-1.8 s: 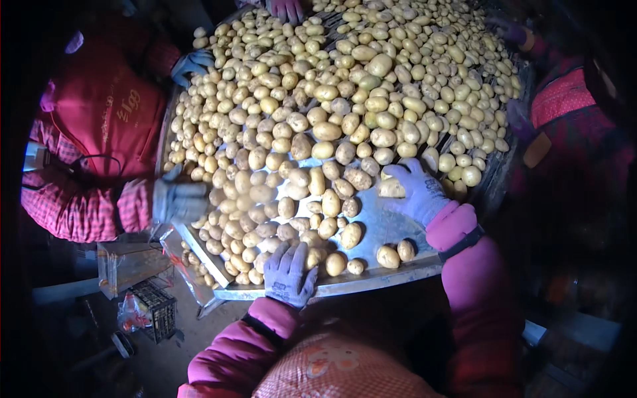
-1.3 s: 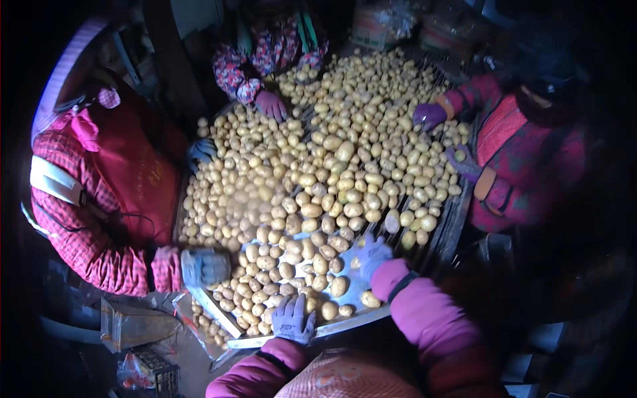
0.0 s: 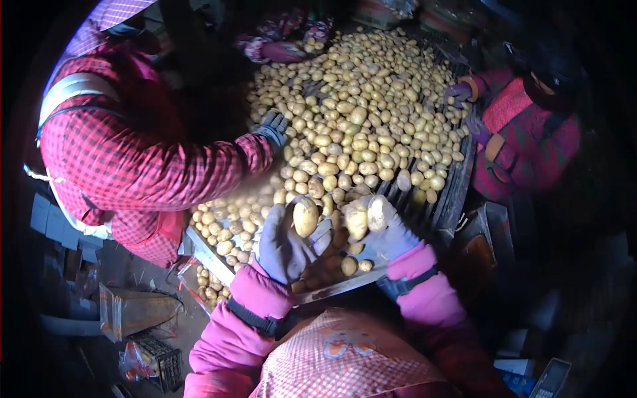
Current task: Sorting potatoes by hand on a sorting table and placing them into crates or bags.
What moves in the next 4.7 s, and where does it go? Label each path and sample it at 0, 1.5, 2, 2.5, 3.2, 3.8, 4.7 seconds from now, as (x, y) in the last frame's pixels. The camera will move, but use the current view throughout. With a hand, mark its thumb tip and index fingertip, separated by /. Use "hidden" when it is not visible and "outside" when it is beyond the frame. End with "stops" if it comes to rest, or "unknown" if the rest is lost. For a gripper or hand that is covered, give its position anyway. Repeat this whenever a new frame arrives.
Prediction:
handful of large potatoes: (362, 218) (443, 324) (477, 297) (486, 285) hidden hidden hidden
greenish potato and companions: (419, 198) (419, 198) (419, 198) (419, 198) (419, 198) (411, 197) (458, 271)
left hand: (277, 204)/(305, 196) (385, 275)/(391, 257) (347, 260)/(347, 243) (349, 264)/(346, 247) (368, 271)/(367, 253) (329, 268)/(319, 248) (329, 268)/(321, 253)
right hand: (386, 209)/(367, 208) (452, 311)/(457, 315) (475, 295)/(481, 288) (490, 287)/(483, 283) (487, 296)/(488, 291) (399, 203)/(411, 189) (381, 196)/(376, 179)

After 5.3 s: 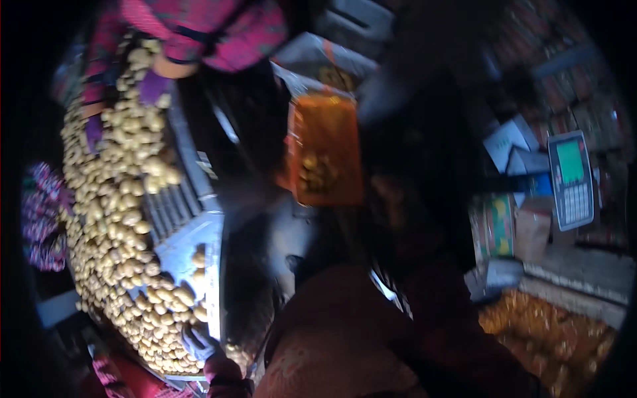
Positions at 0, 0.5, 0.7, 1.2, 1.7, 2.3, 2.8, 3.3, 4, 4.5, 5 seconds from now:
greenish potato and companions: (386, 194) (433, 222) (373, 200) hidden hidden hidden hidden hidden hidden hidden hidden
handful of yellow potatoes: hidden hidden hidden hidden hidden hidden hidden hidden (185, 348) (216, 352) (205, 353)
left hand: (195, 331)/(187, 325) (182, 328)/(175, 324) (189, 330)/(182, 328) (205, 325)/(197, 322) (203, 321)/(191, 321) (205, 322)/(189, 317) (209, 313)/(179, 296) (145, 271)/(133, 263) (181, 349)/(177, 340) (212, 347)/(211, 345) (197, 355)/(196, 345)
right hand: (378, 190)/(369, 179) (434, 204)/(423, 196) (374, 182)/(359, 178) (296, 120)/(296, 123) (206, 195)/(200, 181) (214, 178)/(214, 170) (205, 184)/(209, 176) (204, 189)/(204, 180) (212, 184)/(211, 174) (129, 232)/(120, 231) (144, 209)/(135, 211)

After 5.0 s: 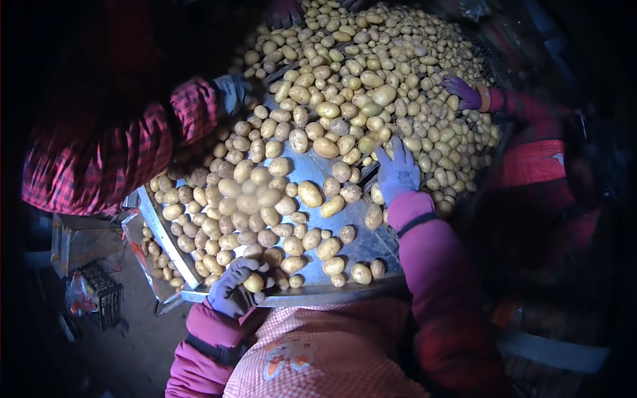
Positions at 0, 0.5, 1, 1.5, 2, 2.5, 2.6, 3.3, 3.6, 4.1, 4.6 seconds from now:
handful of yellow potatoes: (254, 283) (250, 280) (261, 261) (278, 254) (266, 256) (253, 258) (247, 262) (232, 261) (259, 245) (246, 243) (249, 249)
left hand: (240, 269)/(254, 264) (239, 256)/(255, 255) (260, 226)/(277, 232) (283, 204)/(317, 215) (372, 248)/(383, 260) (292, 225)/(317, 232) (275, 225)/(301, 231) (217, 237)/(240, 237) (247, 231)/(265, 222) (245, 220)/(268, 232) (243, 231)/(260, 243)
right hand: (383, 166)/(378, 151) (365, 148)/(363, 135) (359, 159)/(379, 140) (285, 238)/(296, 204) (541, 325)/(547, 328) (486, 288)/(489, 285) (459, 266)/(461, 261) (337, 211)/(343, 195) (374, 124)/(382, 114) (339, 120)/(342, 96) (340, 225)/(333, 198)

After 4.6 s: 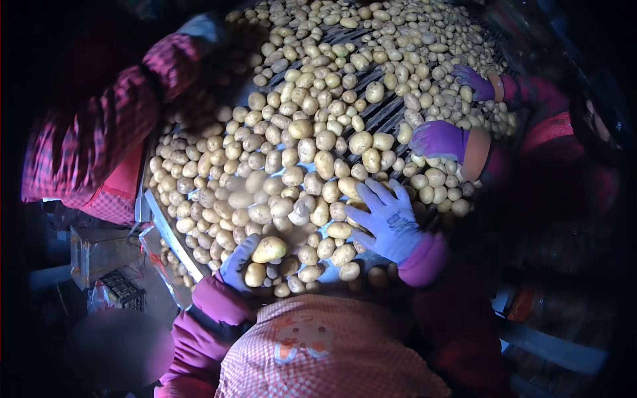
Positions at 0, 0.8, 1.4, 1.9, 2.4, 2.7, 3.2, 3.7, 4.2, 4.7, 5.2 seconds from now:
handful of yellow potatoes: (264, 259) (261, 262) (262, 249) (259, 249) (229, 279) (228, 291) (215, 300) (209, 306) (216, 262) (227, 258) (225, 261)
left hand: (257, 241)/(274, 251) (252, 239)/(280, 244) (234, 214)/(275, 217) (219, 226)/(261, 236) (194, 266)/(221, 263) (195, 284)/(219, 276) (187, 292)/(207, 282) (185, 297)/(201, 289) (220, 258)/(220, 252) (235, 256)/(236, 249) (236, 262)/(237, 255)
right hand: (356, 229)/(347, 202) (314, 101)/(319, 80) (257, 234)/(245, 195) (334, 124)/(345, 102) (309, 204)/(296, 177) (364, 202)/(370, 172) (332, 266)/(332, 240) (354, 272)/(353, 252) (365, 262)/(358, 244) (365, 254)/(358, 238) (359, 267)/(355, 247)

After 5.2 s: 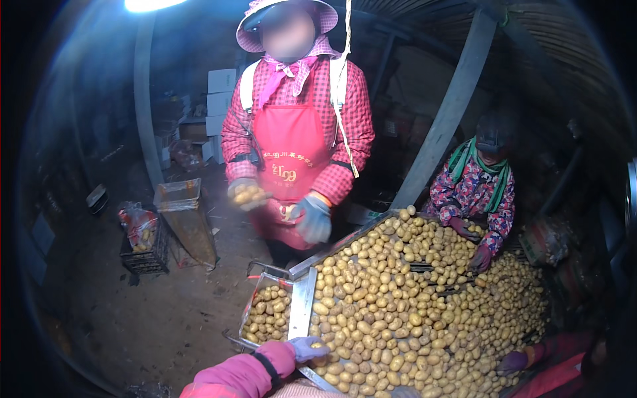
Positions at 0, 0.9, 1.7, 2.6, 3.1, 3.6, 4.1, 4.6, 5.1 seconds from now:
left hand: (331, 352)/(323, 350) (329, 350)/(323, 348) (347, 328)/(339, 325) (319, 341)/(316, 337) (323, 347)/(318, 341) (326, 352)/(319, 348) (321, 353)/(314, 351) (323, 351)/(316, 350) (327, 346)/(316, 342)
right hand: outside/(400, 391) outside/(402, 390) (383, 397)/(388, 389) (388, 397)/(387, 393) (395, 397)/(397, 392) (395, 396)/(398, 394) (357, 303)/(357, 298) (352, 306)/(357, 298) (363, 310)/(373, 303)

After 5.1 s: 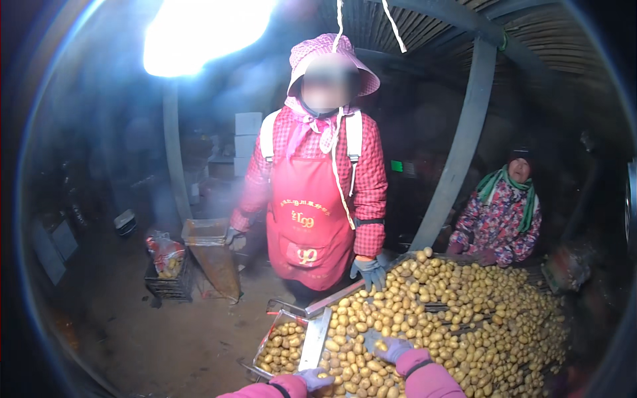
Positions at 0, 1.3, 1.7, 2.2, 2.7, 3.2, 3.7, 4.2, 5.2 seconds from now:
handful of yellow potatoes: (323, 376) (329, 376) (326, 377) (324, 377) (323, 378) (317, 371) outside outside outside
oval yellow potato: (381, 345) outside outside outside outside outside outside outside outside
left hand: (335, 379)/(326, 376) (338, 381)/(331, 374) (337, 383)/(330, 374) (334, 381)/(330, 375) (333, 382)/(330, 378) (332, 374)/(324, 368) outside outside outside
right hand: (374, 348)/(385, 341) outside outside outside outside outside outside outside outside

